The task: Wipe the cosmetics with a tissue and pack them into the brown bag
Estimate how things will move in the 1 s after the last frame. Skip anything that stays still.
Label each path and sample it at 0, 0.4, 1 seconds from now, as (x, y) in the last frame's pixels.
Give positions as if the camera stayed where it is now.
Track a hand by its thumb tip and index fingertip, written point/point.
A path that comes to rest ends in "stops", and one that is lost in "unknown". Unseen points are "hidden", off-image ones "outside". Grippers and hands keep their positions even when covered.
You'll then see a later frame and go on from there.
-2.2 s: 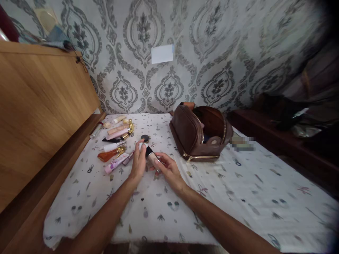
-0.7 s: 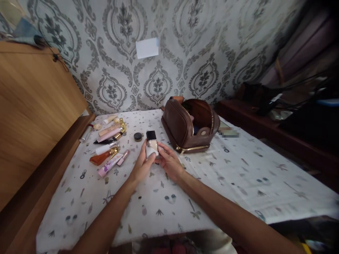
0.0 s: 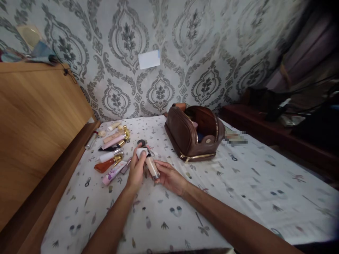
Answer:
white tissue: (140, 152) (136, 153) (158, 163)
foundation bottle with black cap: (151, 166) (147, 164) (162, 152)
left hand: (146, 152)/(145, 146) (136, 149)/(145, 150) (161, 165)/(154, 149)
right hand: (155, 163)/(150, 161) (150, 172)/(148, 167) (163, 156)/(159, 154)

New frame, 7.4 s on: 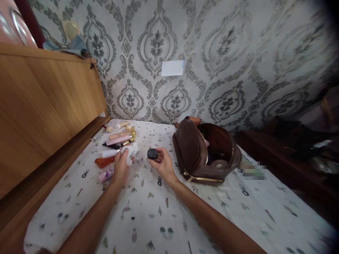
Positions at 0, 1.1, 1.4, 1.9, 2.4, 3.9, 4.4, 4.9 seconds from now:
white tissue: (131, 152) (146, 162) (150, 163) (141, 157) (146, 161) (150, 165) (144, 163) (146, 168)
small black round jar: (153, 154) (153, 164) (155, 169) (152, 164) (151, 167) (155, 170) (154, 164) (152, 167)
left hand: (129, 147)/(130, 146) (150, 158)/(152, 158) (153, 164)/(154, 156) (142, 152)/(144, 152) (148, 159)/(149, 165) (154, 165)/(154, 160) (147, 159)/(148, 159) (149, 157)/(147, 164)
right hand: (148, 159)/(154, 153) (149, 168)/(154, 159) (150, 171)/(150, 164) (148, 170)/(152, 159) (146, 173)/(149, 161) (148, 172)/(149, 167) (149, 169)/(155, 158) (146, 173)/(150, 161)

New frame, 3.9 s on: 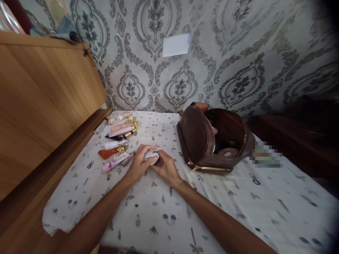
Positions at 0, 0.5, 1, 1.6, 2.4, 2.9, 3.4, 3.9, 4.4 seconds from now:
white tissue: (151, 156) (146, 154) (146, 159) (150, 154) (143, 156) (143, 166) (147, 161) (151, 156) (142, 154)
small black round jar: (157, 160) (156, 154) (153, 157) (157, 151) (151, 158) (148, 156) (154, 156) stops
left hand: (155, 156)/(155, 150) (149, 150)/(149, 150) (149, 147)/(148, 154) (151, 150)/(155, 147) (142, 146)/(144, 146) (144, 144)/(146, 149) unknown
right hand: (149, 163)/(151, 157) (150, 160)/(156, 149) (146, 163)/(151, 152) (153, 155)/(154, 151) (147, 165)/(151, 154) (147, 166)/(149, 149) (149, 162)/(154, 153) stops

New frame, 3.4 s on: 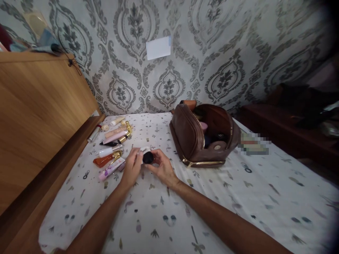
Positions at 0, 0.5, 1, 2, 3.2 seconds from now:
white tissue: (141, 164) (145, 158) (136, 157) (149, 156) (147, 155)

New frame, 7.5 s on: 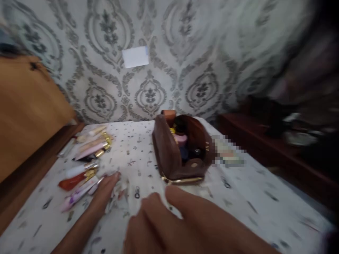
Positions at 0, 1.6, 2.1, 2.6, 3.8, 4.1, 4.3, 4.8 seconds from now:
white tissue: hidden hidden hidden (120, 185) (111, 184) (108, 183) (125, 184) (117, 184)
small pale yellow jar: (81, 139) (81, 139) (81, 139) (78, 138) (112, 155) (130, 171) (130, 171) (128, 169)

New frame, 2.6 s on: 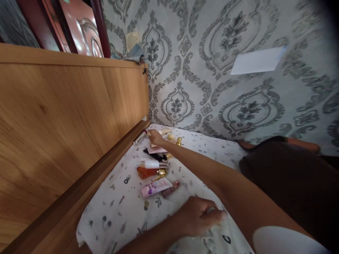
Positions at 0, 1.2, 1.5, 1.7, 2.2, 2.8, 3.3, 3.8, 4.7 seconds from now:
white tissue: (215, 215) (211, 209) (210, 207) (235, 223) (215, 213) (220, 212) (229, 216) (208, 202) (205, 203)
small pale yellow jar: (149, 133) (202, 170) (215, 199) (216, 198) (218, 196) (216, 199) (219, 202) (206, 202) (224, 197)
right hand: (147, 136)/(148, 134) (200, 180)/(203, 166) (219, 211)/(221, 199) (217, 214)/(220, 209) (242, 215)/(230, 197) (233, 217)/(229, 204) (250, 219)/(233, 211) (227, 231)/(228, 216) (240, 217)/(238, 199)

